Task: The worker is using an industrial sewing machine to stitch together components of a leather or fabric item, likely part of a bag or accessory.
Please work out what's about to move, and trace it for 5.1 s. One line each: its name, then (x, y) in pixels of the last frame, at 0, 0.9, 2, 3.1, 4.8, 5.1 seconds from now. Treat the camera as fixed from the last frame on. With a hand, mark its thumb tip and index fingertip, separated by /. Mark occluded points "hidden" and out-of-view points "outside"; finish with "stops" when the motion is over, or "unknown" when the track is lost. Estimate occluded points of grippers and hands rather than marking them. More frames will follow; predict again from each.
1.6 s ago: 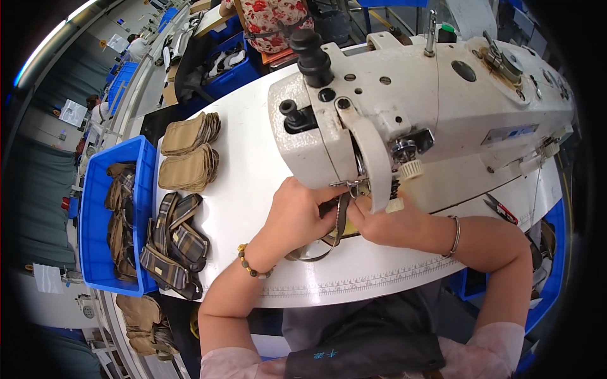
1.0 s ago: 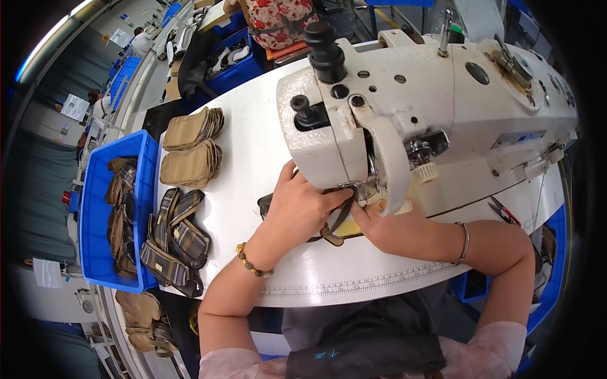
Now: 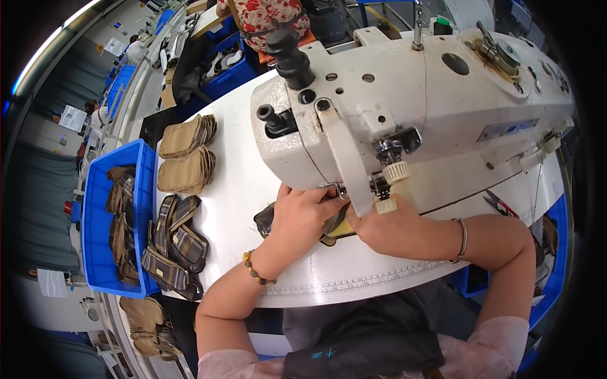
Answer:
plaid pouch with tan panel: (296, 218) (312, 220) (312, 238) (321, 247) (332, 247) (336, 246)
left hand: (332, 209)/(349, 196) (324, 216)/(342, 198) (328, 210)/(339, 197) (326, 210)/(336, 200) (332, 219)/(341, 203) (336, 231)/(347, 214)
right hand: (369, 227)/(352, 207) (363, 226)/(357, 215) (363, 226)/(367, 223) (365, 223)/(366, 218) (358, 247)/(358, 232) (363, 252)/(361, 236)

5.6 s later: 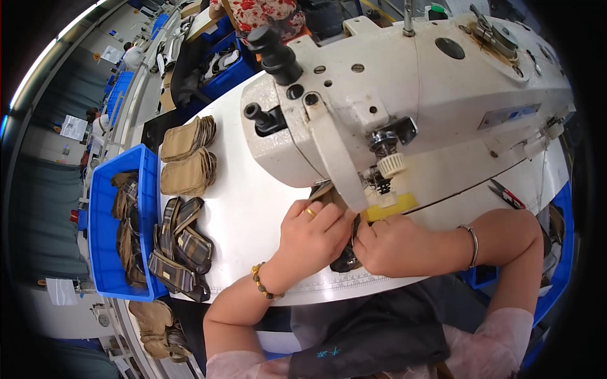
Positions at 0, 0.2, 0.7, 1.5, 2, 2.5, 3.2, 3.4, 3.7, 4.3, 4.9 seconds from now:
plaid pouch with tan panel: (337, 227) (333, 223) (336, 220) (326, 202) (323, 200) (327, 201) (329, 196) (332, 190) (330, 190) (330, 194) (313, 196)
left hand: (342, 227)/(352, 207) (342, 239)/(354, 220) (347, 241)/(360, 222) (341, 236)/(349, 216) (335, 237)/(349, 217) (341, 234)/(351, 219) (345, 228)/(354, 216) (343, 212)/(351, 199) (331, 205)/(343, 190) (329, 194)/(341, 186) (324, 198)/(324, 192)
right hand: (373, 247)/(374, 237) (371, 261)/(372, 247) (378, 266)/(374, 248) (373, 240)/(370, 222) (372, 247)/(368, 227) (374, 250)/(369, 231) (373, 250)/(371, 235) (371, 233)/(363, 217) (371, 226)/(359, 208) (368, 229)/(357, 210) (355, 207)/(359, 202)

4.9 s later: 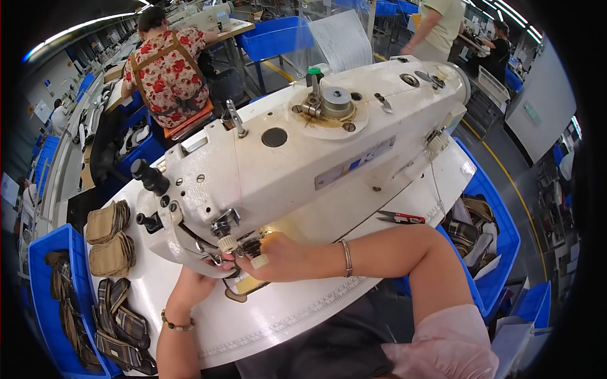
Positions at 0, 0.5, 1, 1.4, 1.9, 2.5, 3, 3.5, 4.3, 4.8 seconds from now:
plaid pouch with tan panel: (220, 265) (230, 268) (218, 265) (220, 265) (225, 263) (227, 266) (219, 261) (208, 261) (202, 260) (200, 263)
left hand: (230, 265)/(228, 260) (233, 264)/(232, 260) (235, 270)/(235, 257) (236, 267)/(236, 256) (243, 265)/(242, 253) (241, 268)/(243, 259) (238, 264)/(239, 256) (234, 264)/(235, 257) (238, 264)/(241, 256) (241, 257)/(235, 258)
right hand: (259, 268)/(261, 263) (260, 262)/(261, 258) (255, 261)/(252, 255) (258, 262)/(254, 256) (281, 275)/(259, 258) (279, 274)/(258, 260) (276, 270)/(256, 258) (277, 268)/(266, 261) (278, 268)/(259, 258) (278, 270)/(280, 267)

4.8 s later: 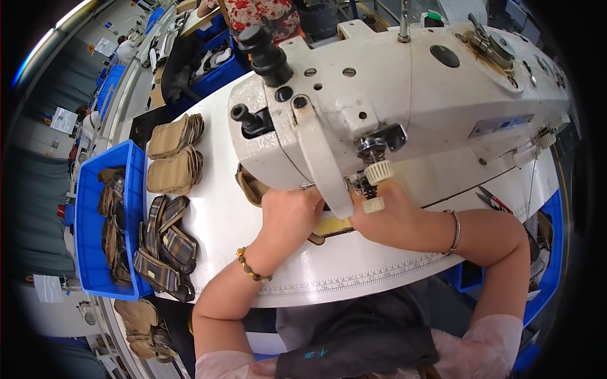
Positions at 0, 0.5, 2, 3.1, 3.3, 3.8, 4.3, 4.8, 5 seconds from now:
plaid pouch with tan panel: (275, 191) (276, 192) (273, 191) (270, 196) (267, 188) (270, 196) (268, 208) stops
left hand: (325, 194)/(318, 193) (319, 187)/(313, 175) (316, 214)/(327, 196) (305, 203)/(311, 189) (302, 201)/(310, 186) (305, 209)/(314, 196) (303, 214)/(311, 203) (304, 212)/(313, 198) (305, 212)/(312, 198)
right hand: (358, 217)/(360, 215) (355, 217)/(337, 197) (357, 222)/(345, 205) (354, 224)/(353, 216) (355, 220)/(349, 207) (352, 208)/(342, 192) (356, 208)/(345, 192) stops

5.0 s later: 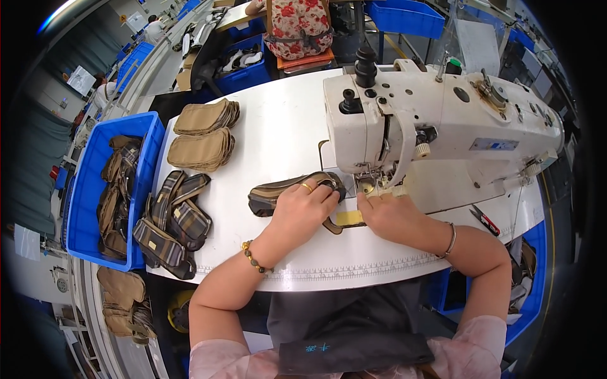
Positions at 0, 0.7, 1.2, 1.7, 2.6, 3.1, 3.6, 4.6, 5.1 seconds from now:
plaid pouch with tan panel: (294, 194) (315, 217) (401, 260) hidden hidden hidden hidden hidden hidden
tan oval fabric panel: (197, 151) (197, 151) (197, 151) (197, 151) (201, 150) (300, 211) (305, 203) stops
plaid zippered pouch shell: (163, 249) (163, 249) (163, 249) (163, 249) (163, 249) (163, 249) (164, 246) (293, 239) (340, 289)
left hand: (325, 206)/(334, 195) (338, 237)/(350, 229) (361, 288)/(363, 272) (341, 232)/(336, 227) (212, 149)/(206, 150) (305, 206)/(295, 204) (144, 216)/(137, 230) (260, 252)/(269, 221) (331, 279)/(333, 273)
right hand: (371, 211)/(363, 196) (366, 207)/(364, 195) (419, 281)/(424, 280) (428, 286)/(424, 281) (353, 253)/(371, 246) (354, 252)/(341, 218) (357, 247)/(345, 213) (353, 254)/(351, 253) (346, 281)/(350, 276)

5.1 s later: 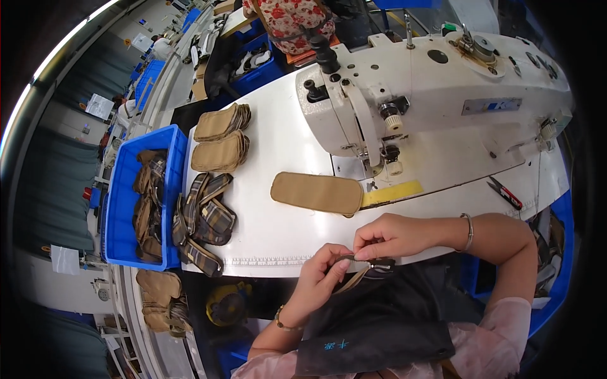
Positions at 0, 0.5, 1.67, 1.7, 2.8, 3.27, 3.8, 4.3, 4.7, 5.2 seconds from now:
plaid zippered pouch shell: (358, 272) (344, 262) (351, 279) (351, 279) (362, 273) (369, 273) (369, 269) (364, 267) (354, 281) (306, 256)
left hand: (348, 262)/(351, 256) (313, 231)/(320, 247) (340, 262)/(337, 263) (340, 262)/(336, 262) (372, 267)/(371, 255) (377, 264)/(378, 251) (371, 266)/(370, 253) (342, 253)/(350, 250) (337, 266)/(336, 262) (305, 217)/(303, 217)
right hand: (360, 264)/(366, 258) (350, 255)/(352, 248) (350, 275)/(362, 265) (349, 272)/(362, 264) (341, 240)/(365, 244) (337, 245)/(362, 251) (338, 240)/(365, 249) (340, 234)/(353, 254) (347, 269)/(363, 264) (357, 229)/(357, 209)

